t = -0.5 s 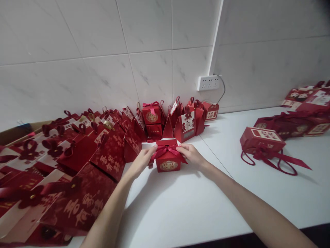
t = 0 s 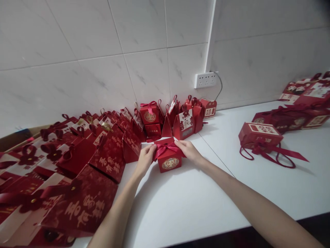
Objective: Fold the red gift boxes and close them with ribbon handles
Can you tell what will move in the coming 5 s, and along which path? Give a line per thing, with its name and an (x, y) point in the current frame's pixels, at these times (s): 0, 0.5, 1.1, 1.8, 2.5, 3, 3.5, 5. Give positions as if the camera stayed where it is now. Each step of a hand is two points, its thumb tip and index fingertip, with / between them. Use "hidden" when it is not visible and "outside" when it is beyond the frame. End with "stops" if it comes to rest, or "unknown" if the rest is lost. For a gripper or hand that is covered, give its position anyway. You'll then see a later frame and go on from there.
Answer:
red gift box with gold emblem and bow: (169, 156) (168, 156) (175, 136) (171, 143) (168, 148) (169, 152) (169, 152) hidden
left hand: (157, 144)/(154, 153) (156, 146)/(155, 154) (147, 144)/(150, 153) (149, 146)/(156, 151) (162, 157)/(161, 159) (176, 170)/(178, 175) (176, 171)/(178, 175) outside
right hand: (173, 142)/(177, 148) (176, 143)/(176, 147) (186, 133)/(173, 136) (182, 146)/(172, 135) (171, 159)/(182, 131) (172, 160)/(188, 135) (172, 161)/(187, 135) unknown

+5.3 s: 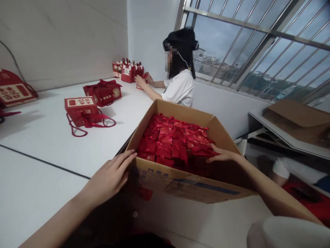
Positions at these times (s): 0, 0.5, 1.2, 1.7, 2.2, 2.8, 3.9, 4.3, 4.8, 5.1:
red gift box with gold emblem and bow: (204, 158) (196, 163) hidden hidden hidden hidden hidden hidden hidden hidden
red gift box with cream label and cord handles: (82, 112) (82, 112) (82, 112) (78, 119) hidden hidden hidden hidden hidden hidden
left hand: (127, 171)/(137, 154) (126, 174)/(137, 155) (19, 236)/(42, 205) outside unknown
right hand: (208, 161)/(203, 147) (199, 169)/(198, 154) (120, 123)/(116, 115) (66, 116)/(68, 105) unknown

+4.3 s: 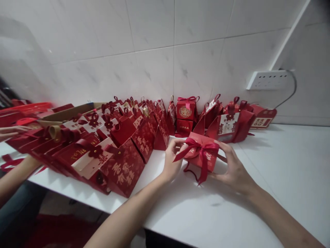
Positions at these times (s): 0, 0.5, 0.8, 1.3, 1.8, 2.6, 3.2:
red gift box with cream label and cord handles: (201, 152) (196, 158) (198, 158) (198, 156) (198, 156) (201, 158) (204, 161)
left hand: (186, 142)/(187, 143) (198, 160)/(200, 162) (201, 170)/(206, 170) (184, 148)/(183, 150) (203, 172)/(206, 173) (207, 180)/(211, 181) (207, 186)/(213, 188)
right hand: (205, 169)/(212, 141) (202, 172)/(209, 143) (202, 175)/(215, 146) (200, 174)/(213, 146) (201, 174)/(214, 146) (203, 176)/(223, 151) (204, 181)/(230, 155)

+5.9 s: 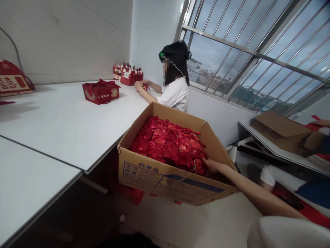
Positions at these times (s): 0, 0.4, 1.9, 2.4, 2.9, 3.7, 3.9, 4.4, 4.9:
red gift box with cream label and cord handles: (199, 164) (193, 160) hidden hidden hidden hidden hidden hidden hidden
dark red gift box with bow and red cord: (99, 93) (99, 93) (99, 93) (93, 95) (41, 104) hidden hidden hidden hidden
right hand: (208, 177)/(198, 157) (200, 174)/(193, 156) outside (83, 98)/(90, 92) (29, 95)/(42, 90) unknown

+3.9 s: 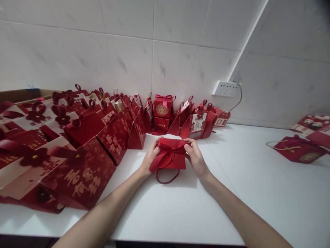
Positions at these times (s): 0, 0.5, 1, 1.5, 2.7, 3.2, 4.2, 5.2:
dark red gift box with bow and red cord: (171, 154) (170, 155) (171, 153) (171, 153) (171, 150) (171, 150) (180, 140) (179, 143)
left hand: (160, 145)/(164, 138) (160, 147)/(158, 139) (162, 148)/(158, 149) (156, 145)/(155, 153) (166, 150)/(160, 143) (175, 160)/(178, 161) (155, 142)/(155, 144) (155, 141)/(155, 136)
right hand: (185, 144)/(184, 142) (179, 155)/(186, 160) (182, 147)/(188, 158) (184, 143)/(185, 154) (172, 167)/(180, 135) (173, 167)/(179, 135) (194, 136)/(181, 140) (176, 157)/(198, 129)

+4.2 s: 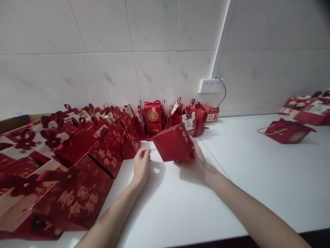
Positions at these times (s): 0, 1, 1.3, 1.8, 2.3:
dark red gift box with bow and red cord: (173, 143) (171, 146) (166, 152) (166, 153) (165, 155)
left hand: (149, 149)/(150, 151) (147, 148)/(148, 144) (154, 151)/(153, 147) (155, 152)/(155, 153) (167, 164)/(170, 165)
right hand: (185, 136)/(173, 143) (171, 160)/(186, 130) (168, 168)/(177, 135) (168, 168)/(176, 136) (168, 169)/(175, 138)

